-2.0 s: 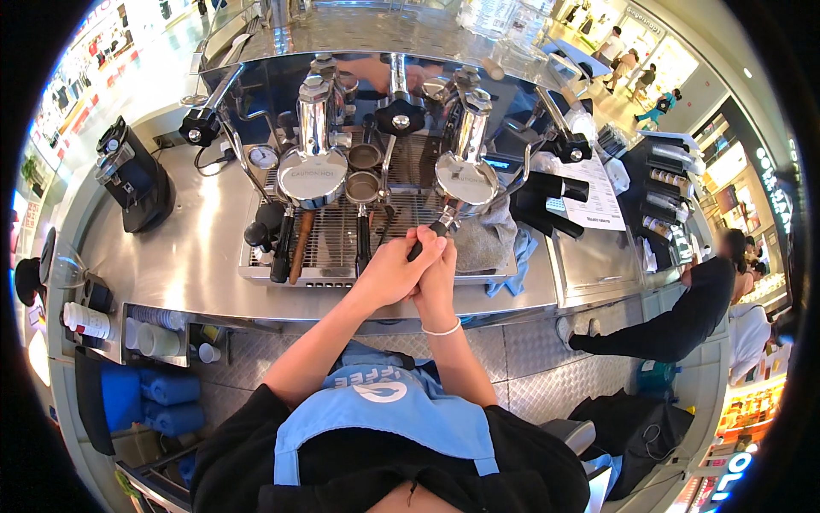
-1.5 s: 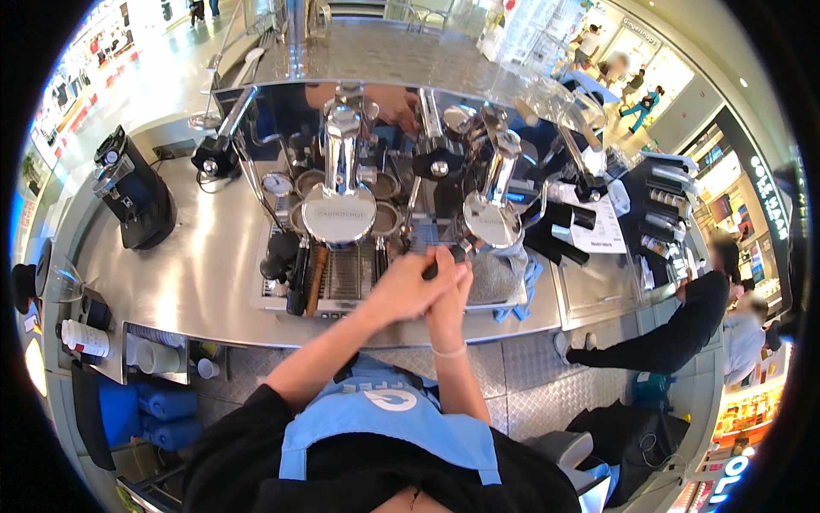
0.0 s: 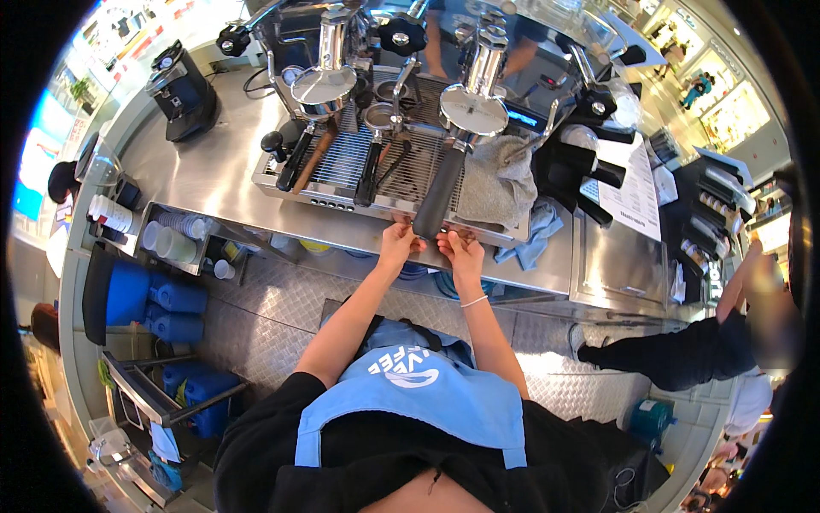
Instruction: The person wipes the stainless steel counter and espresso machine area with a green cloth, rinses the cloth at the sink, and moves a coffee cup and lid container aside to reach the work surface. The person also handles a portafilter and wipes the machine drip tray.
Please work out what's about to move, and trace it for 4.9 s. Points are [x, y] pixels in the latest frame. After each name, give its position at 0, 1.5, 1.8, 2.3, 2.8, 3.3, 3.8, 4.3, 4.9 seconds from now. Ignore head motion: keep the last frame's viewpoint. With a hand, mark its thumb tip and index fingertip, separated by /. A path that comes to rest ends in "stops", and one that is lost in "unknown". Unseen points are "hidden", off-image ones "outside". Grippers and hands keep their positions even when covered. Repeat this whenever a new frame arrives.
green cloth: hidden [104, 379] [104, 379] [104, 379] [109, 385] [104, 306] [108, 337] [138, 413] [126, 403]
left hand: [418, 227]/[421, 226] [264, 332]/[256, 324] [208, 349]/[207, 351] [206, 398]/[206, 399] [134, 393]/[137, 392] [109, 309]/[121, 307] [125, 330]/[126, 323] [147, 404]/[156, 411] [173, 414]/[178, 418]
right hand: [450, 231]/[446, 230] [305, 317]/[300, 301] [247, 296]/[240, 284] [120, 355]/[118, 358] [114, 387]/[112, 387] [102, 301]/[104, 289] [102, 340]/[104, 342] [137, 432]/[137, 420] [161, 422]/[167, 417]

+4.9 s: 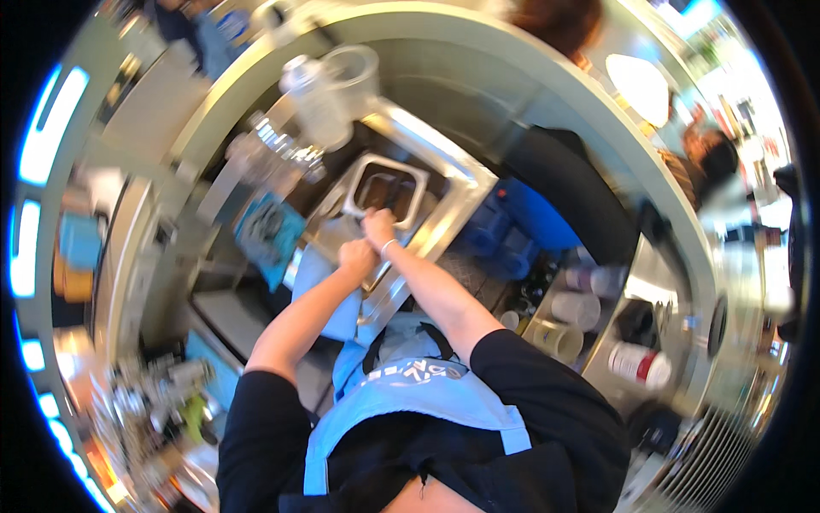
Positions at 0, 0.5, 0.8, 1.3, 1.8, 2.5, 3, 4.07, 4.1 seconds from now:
green cloth: [407, 274] [431, 296] [564, 444] outside outside [569, 477] [572, 467] outside outside
left hand: [371, 256]/[365, 259] [419, 293]/[433, 269] [553, 402]/[570, 405] outside [630, 485]/[623, 506] [592, 452]/[604, 454] [605, 432]/[619, 428] [592, 414]/[596, 406] [592, 414]/[596, 406]
right hand: [363, 208]/[368, 217] [417, 301]/[432, 274] [536, 452]/[547, 443] [554, 497]/[569, 495] outside [535, 483]/[530, 496] [564, 445]/[579, 451] outside outside

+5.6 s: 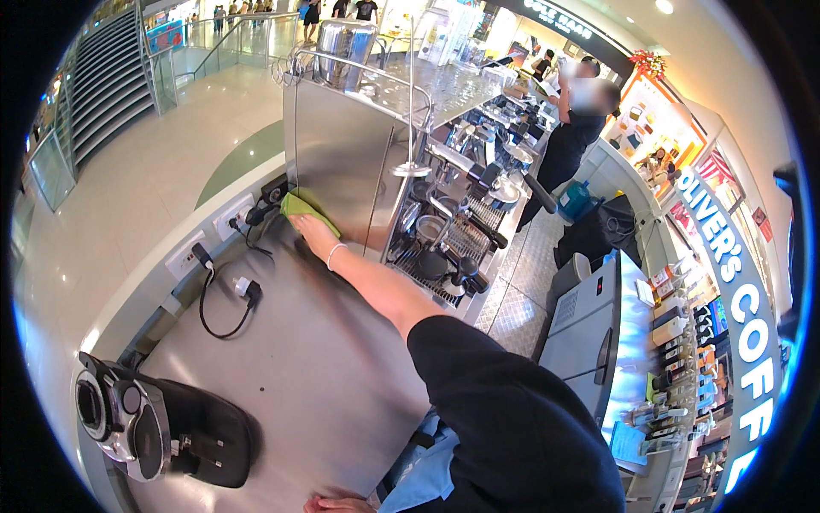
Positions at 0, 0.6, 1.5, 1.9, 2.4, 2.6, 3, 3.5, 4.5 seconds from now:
green cloth: [305, 210] [387, 331] [319, 280] [277, 237] [271, 374] [292, 254] [258, 329] [175, 335] [204, 378]
black power cord with plug and white adapter: [250, 291] [250, 291] [250, 291] [249, 304] [204, 306] [175, 315] [166, 312] [231, 246] [276, 265]
left hand: [318, 500]/[311, 499] [324, 504]/[320, 500] [267, 347]/[253, 339] [249, 320]/[247, 326] [197, 339]/[196, 352] [168, 344]/[178, 369] [156, 345]/[169, 367] [219, 276]/[215, 284] [267, 287]/[262, 292]
right hand: [306, 234]/[289, 216] [377, 343]/[378, 313] [323, 295]/[317, 271] [286, 254]/[277, 232] [306, 378]/[280, 374] [309, 274]/[292, 260] [285, 340]/[262, 325] [194, 354]/[173, 345] [235, 382]/[214, 391]

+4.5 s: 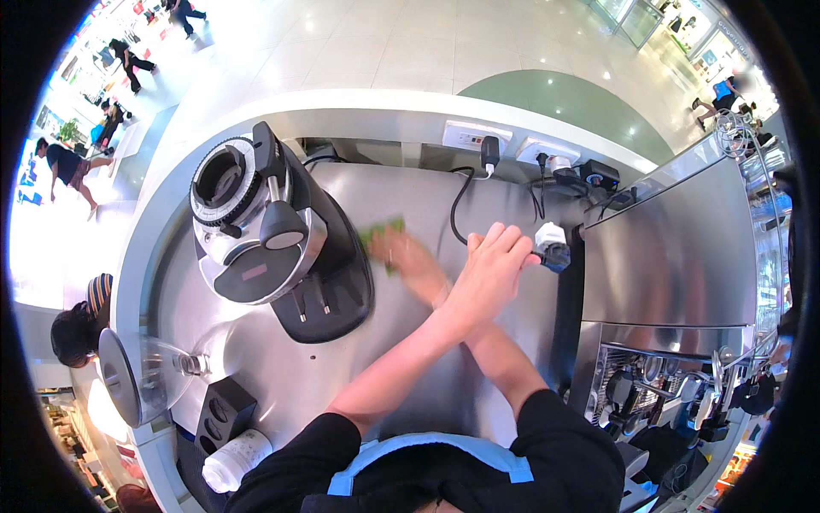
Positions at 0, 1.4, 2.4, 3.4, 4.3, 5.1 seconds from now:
green cloth: [381, 241] [375, 358] [526, 354] [526, 354] [526, 354] [398, 269]
black power cord with plug and white adapter: [553, 249] [518, 244] stops
black coffee grinder: [275, 237] hidden [320, 226] [255, 266] [225, 262] [225, 277]
left hand: [530, 259]/[522, 257] [508, 268]/[515, 239] [274, 277]/[275, 284] [219, 294]/[235, 298] [216, 303]/[216, 304] [311, 449]/[295, 447]
right hand: [396, 261]/[372, 248] [386, 369]/[374, 348] [391, 209]/[390, 204] [326, 269]/[333, 260] [444, 305]/[441, 284] [424, 268]/[405, 249]

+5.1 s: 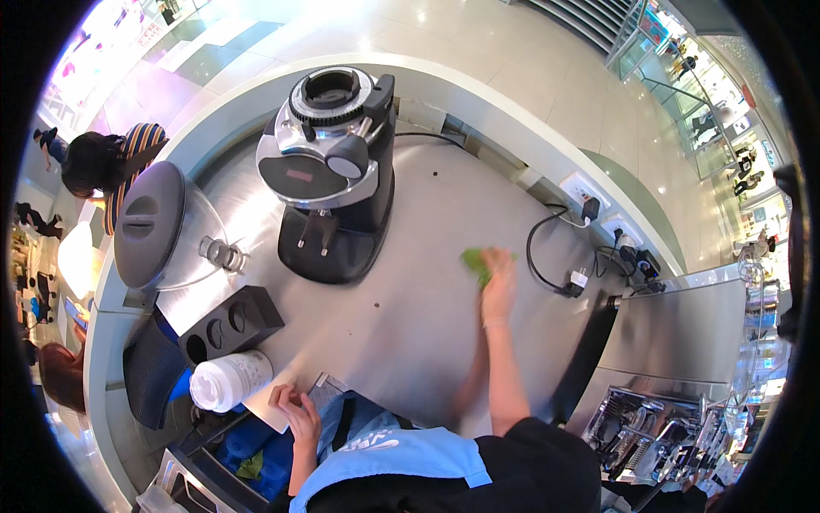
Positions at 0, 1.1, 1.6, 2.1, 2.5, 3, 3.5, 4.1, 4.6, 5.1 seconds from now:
green cloth: [483, 263] [380, 279] [355, 367] [391, 385] [422, 298] [537, 402] [413, 383] [379, 373] [577, 486] [560, 463]
left hand: [302, 395]/[290, 386] [338, 369]/[359, 360] [373, 392]/[399, 383] [376, 381]/[396, 374] [377, 381]/[398, 381] [365, 382]/[388, 378] [353, 385]/[377, 384] [367, 399]/[387, 403] [326, 407]/[345, 404] [322, 450]/[340, 443]
right hand: [494, 274]/[488, 251] [392, 283]/[378, 278] [360, 351]/[350, 356] [407, 383]/[388, 376] [434, 288]/[422, 274] [537, 393]/[543, 380] [426, 361]/[425, 349] [374, 369]/[373, 350] [582, 485]/[588, 480] [590, 457]/[594, 453]

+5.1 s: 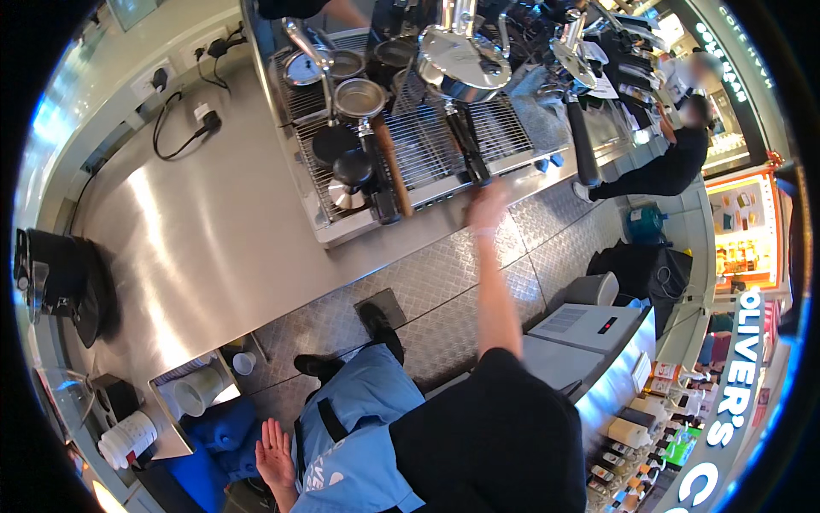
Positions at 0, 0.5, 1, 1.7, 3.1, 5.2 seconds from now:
green cloth: [441, 229] [344, 234] [160, 324] [132, 327] [194, 428] hidden
left hand: [255, 440]/[263, 421] [227, 432]/[230, 411] [217, 425]/[219, 402] [209, 400]/[221, 383] [277, 494]/[260, 479] outside
right hand: [483, 191]/[483, 184] [363, 260]/[362, 237] [183, 341]/[162, 328] [146, 333]/[129, 329] [195, 417]/[190, 427] outside

